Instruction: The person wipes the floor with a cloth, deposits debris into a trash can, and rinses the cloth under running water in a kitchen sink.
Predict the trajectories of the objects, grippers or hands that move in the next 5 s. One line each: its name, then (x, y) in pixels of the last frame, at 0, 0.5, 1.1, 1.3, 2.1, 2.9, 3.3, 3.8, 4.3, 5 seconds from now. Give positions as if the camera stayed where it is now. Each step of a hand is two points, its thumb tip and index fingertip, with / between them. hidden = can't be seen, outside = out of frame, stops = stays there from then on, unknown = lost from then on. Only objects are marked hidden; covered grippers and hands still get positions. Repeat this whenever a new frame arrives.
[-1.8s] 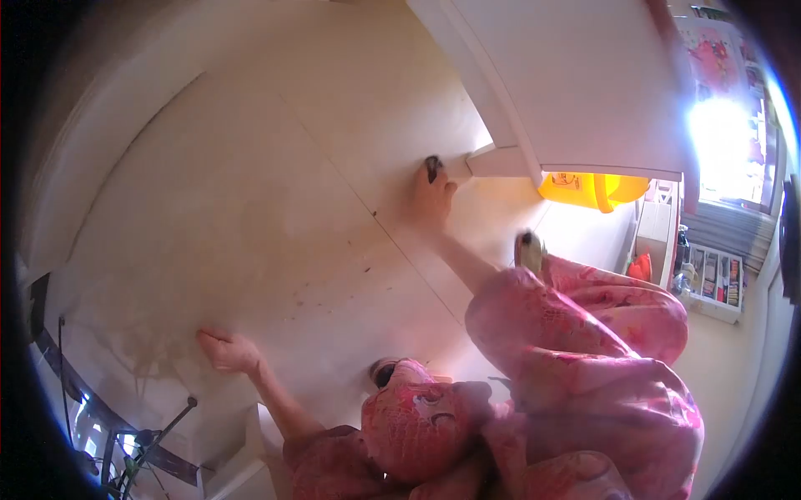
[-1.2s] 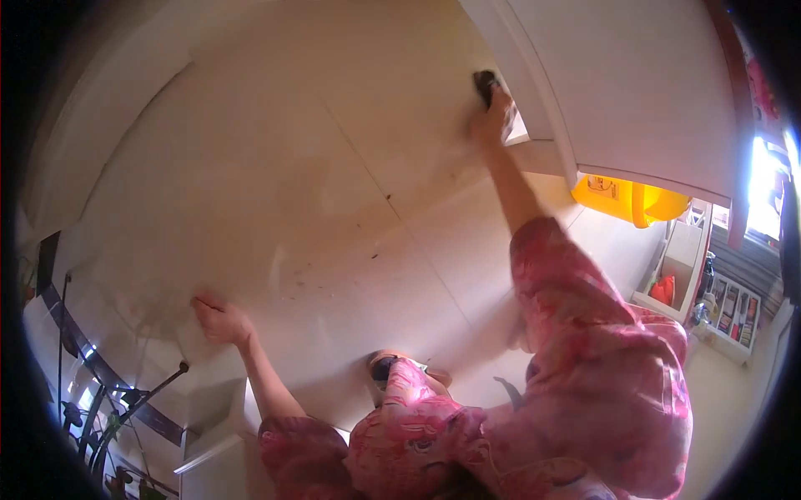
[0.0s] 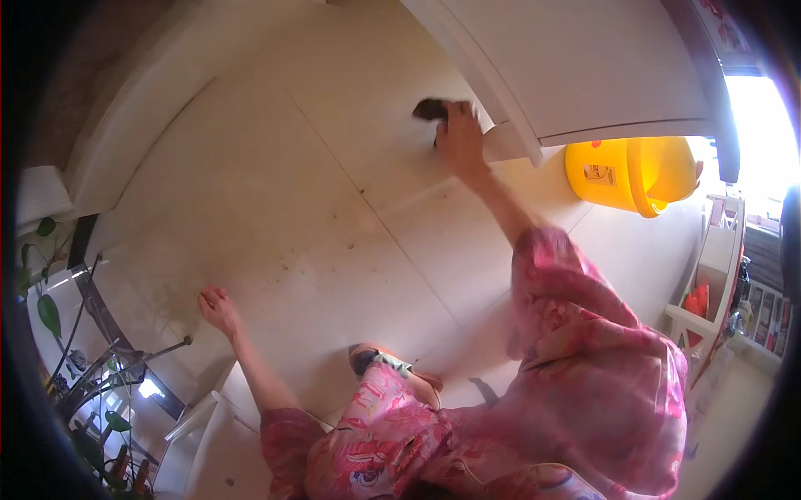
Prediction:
dark brown cloth: (433, 112) (408, 184) (441, 122) (434, 138) (437, 119) (436, 134) (443, 117) (425, 59) (404, 178) (404, 16)
left hand: (203, 287)/(211, 285) (221, 271)/(229, 270) (224, 269)/(232, 268) (218, 275)/(226, 274) (224, 270)/(230, 268) (219, 269)/(224, 267) (229, 272)/(231, 270) (221, 281)/(230, 279) (236, 242)/(227, 236) (253, 222)/(231, 210)
right hand: (445, 125)/(447, 104) (428, 196)/(426, 171) (446, 139)/(459, 122) (444, 151)/(457, 134) (445, 136)/(456, 116) (447, 137)/(455, 128) (451, 136)/(457, 126) (437, 71)/(435, 52) (422, 178)/(412, 154) (399, 17)/(406, 10)

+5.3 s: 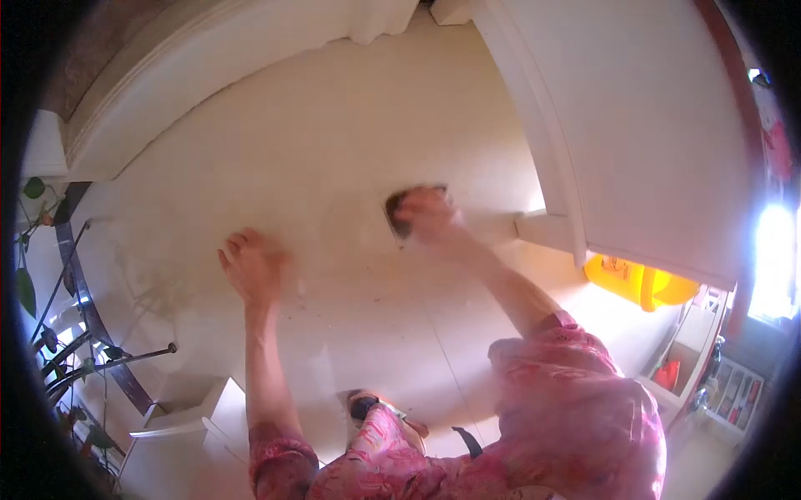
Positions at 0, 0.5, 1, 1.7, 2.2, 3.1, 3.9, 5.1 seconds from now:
dark brown cloth: (400, 211) (478, 150) (502, 175) (479, 233) (489, 178) (541, 261) (456, 218) (502, 253)
left hand: (274, 258)/(251, 237) (272, 257)/(250, 232) (277, 253)/(245, 228) (276, 255)/(245, 230) (274, 255)/(248, 232) (275, 269)/(239, 250) (276, 358)/(241, 346) (304, 357)/(265, 336)
right hand: (420, 219)/(406, 215) (484, 162)/(483, 150) (510, 182)/(512, 170) (490, 242)/(490, 231) (494, 192)/(494, 179) (538, 272)/(542, 260) (466, 229)/(462, 219) (505, 267)/(509, 253)

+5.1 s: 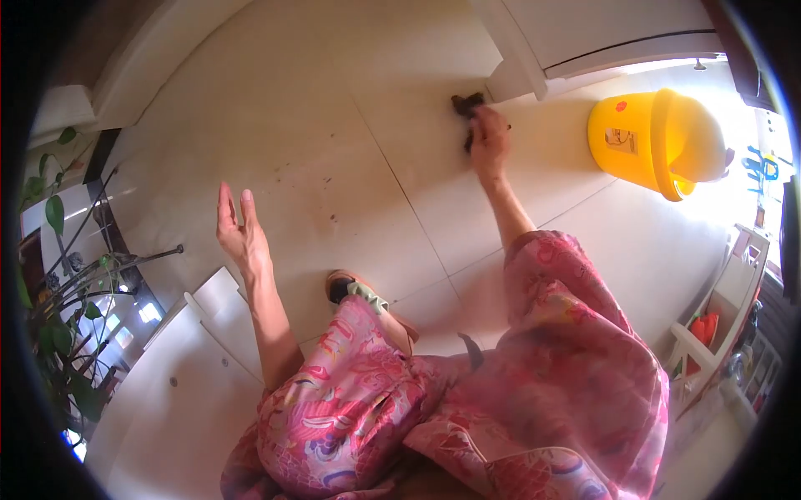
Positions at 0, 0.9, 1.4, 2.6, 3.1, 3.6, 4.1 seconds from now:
dark brown cloth: (469, 110) (463, 127) (412, 75) (308, 228) (246, 226) (213, 167) (231, 126)
left hand: (246, 191)/(224, 184) (258, 181)/(235, 173) (240, 225)/(216, 216) (265, 376)/(248, 376) (270, 395)/(257, 395) (274, 397)/(261, 396) (269, 391)/(255, 389)
right hand: (477, 126)/(476, 109) (466, 155)/(463, 140) (427, 84)/(423, 72) (320, 216)/(309, 224) (259, 220)/(252, 221) (222, 161)/(215, 163) (237, 117)/(229, 118)

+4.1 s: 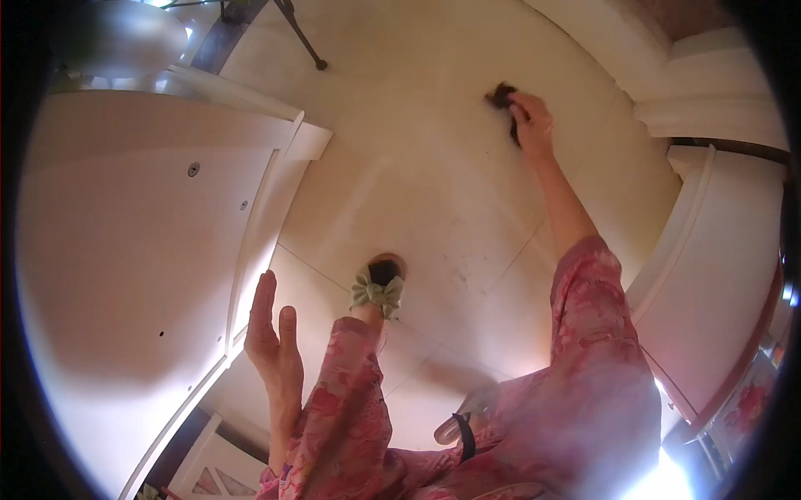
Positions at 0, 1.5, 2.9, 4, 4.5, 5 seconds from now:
dark brown cloth: (504, 100) (399, 172) (371, 200) (354, 206) (529, 206) (406, 293)
left hand: (290, 308)/(262, 279) (301, 324)/(262, 294) (304, 354)/(306, 333) (281, 359)/(285, 342) (296, 362)/(300, 344) (319, 362)/(321, 342)
right hand: (517, 106)/(512, 97) (416, 179)/(407, 176) (388, 204)/(378, 200) (366, 212)/(360, 213) (531, 210)/(534, 196) (419, 298)/(411, 295)

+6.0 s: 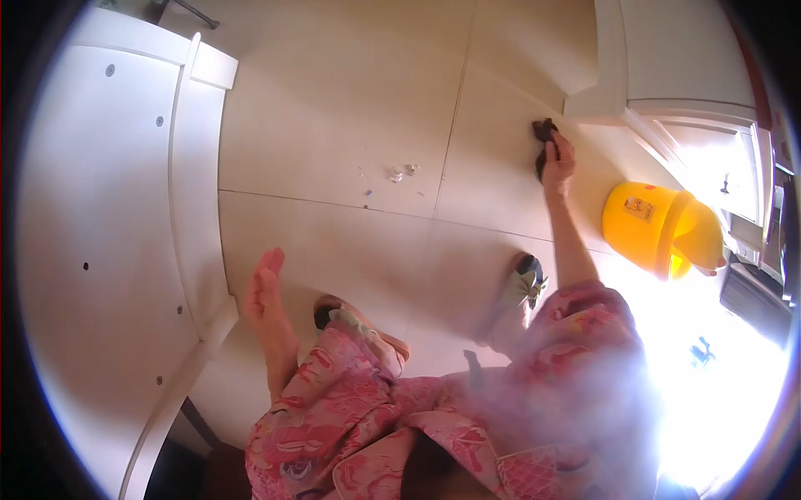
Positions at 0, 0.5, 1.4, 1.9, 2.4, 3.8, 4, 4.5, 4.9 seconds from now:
dark brown cloth: (543, 137) (373, 143) (509, 147) (361, 176) (329, 164) (437, 142) stops
clump of white debris scraps: (400, 174) (400, 174) (400, 174) (400, 174) (400, 174) (370, 195) (406, 177) (687, 306) (685, 273)
left hand: (262, 270)/(269, 253) (250, 275)/(258, 256) (252, 281)/(261, 261) (248, 276)/(256, 255) (242, 281)/(252, 261) (240, 283)/(248, 259) (247, 275)/(257, 246) (295, 261)/(304, 229) (311, 256)/(320, 227)
right hand: (539, 144)/(542, 131) (388, 151)/(380, 138) (513, 156)/(510, 141) (369, 188)/(361, 178) (338, 169)/(326, 163) (373, 207)/(366, 201) (409, 188)/(400, 183) (687, 295)/(685, 294) (687, 264)/(690, 256)

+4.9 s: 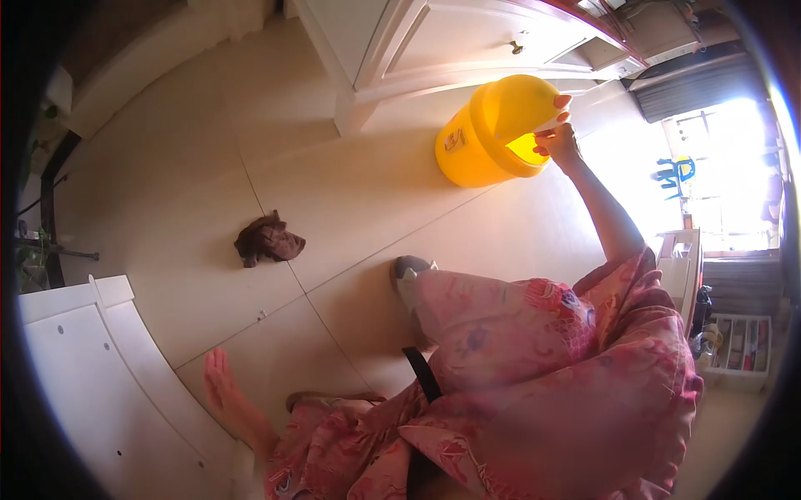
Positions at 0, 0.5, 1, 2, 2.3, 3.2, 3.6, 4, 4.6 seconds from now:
yellow trash can swing lid: (529, 105) (534, 106) (521, 106) (504, 101) stops
left hand: (209, 372)/(211, 353) (217, 367)/(218, 351) (215, 378)/(218, 358) (197, 428)/(197, 414) (205, 432)/(206, 418) (204, 418)/(205, 403) (205, 420)/(206, 404) (209, 396)/(210, 378) unknown
right hand: (536, 138)/(535, 129) (529, 149)/(516, 139) (496, 156)/(495, 150) (271, 331)/(254, 334) (276, 316)/(261, 321) (265, 317)/(259, 315) (267, 311)/(263, 312) (334, 207)/(347, 200) (481, 160)/(478, 159)

